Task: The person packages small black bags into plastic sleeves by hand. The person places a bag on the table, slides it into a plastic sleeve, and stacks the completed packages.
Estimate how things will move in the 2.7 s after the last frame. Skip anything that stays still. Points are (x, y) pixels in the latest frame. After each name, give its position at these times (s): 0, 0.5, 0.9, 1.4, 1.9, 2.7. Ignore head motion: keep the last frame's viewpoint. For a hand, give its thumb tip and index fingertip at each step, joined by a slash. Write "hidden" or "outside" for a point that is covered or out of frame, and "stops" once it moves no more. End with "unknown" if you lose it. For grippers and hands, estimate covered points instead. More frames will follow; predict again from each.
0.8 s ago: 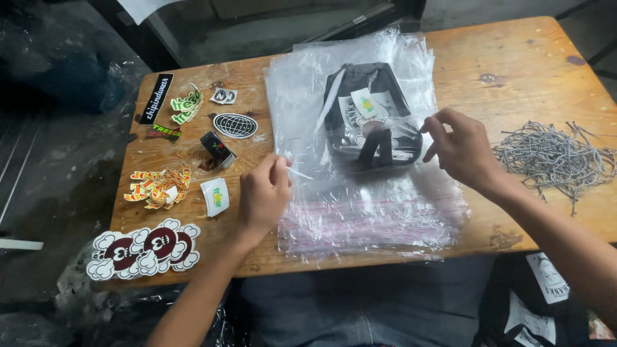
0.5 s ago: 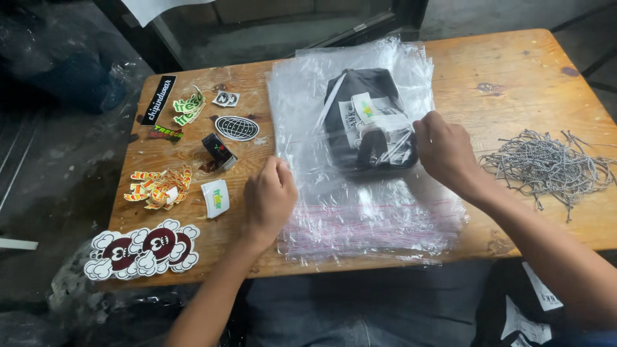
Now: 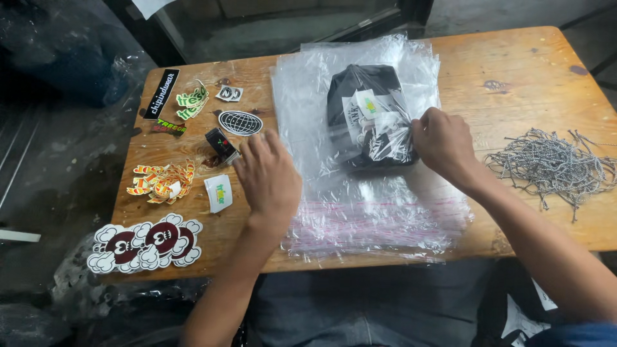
black bag in clear plastic sleeve: (372, 116) (373, 114) (366, 107) (351, 130) outside outside
left hand: (284, 164)/(277, 141) (348, 169)/(369, 141) (355, 155)/(368, 125) (262, 160)/(209, 109) outside outside/(77, 320)
right hand: (415, 123)/(422, 125) (416, 119)/(423, 121) (378, 159)/(375, 121) (426, 144)/(423, 124) outside outside

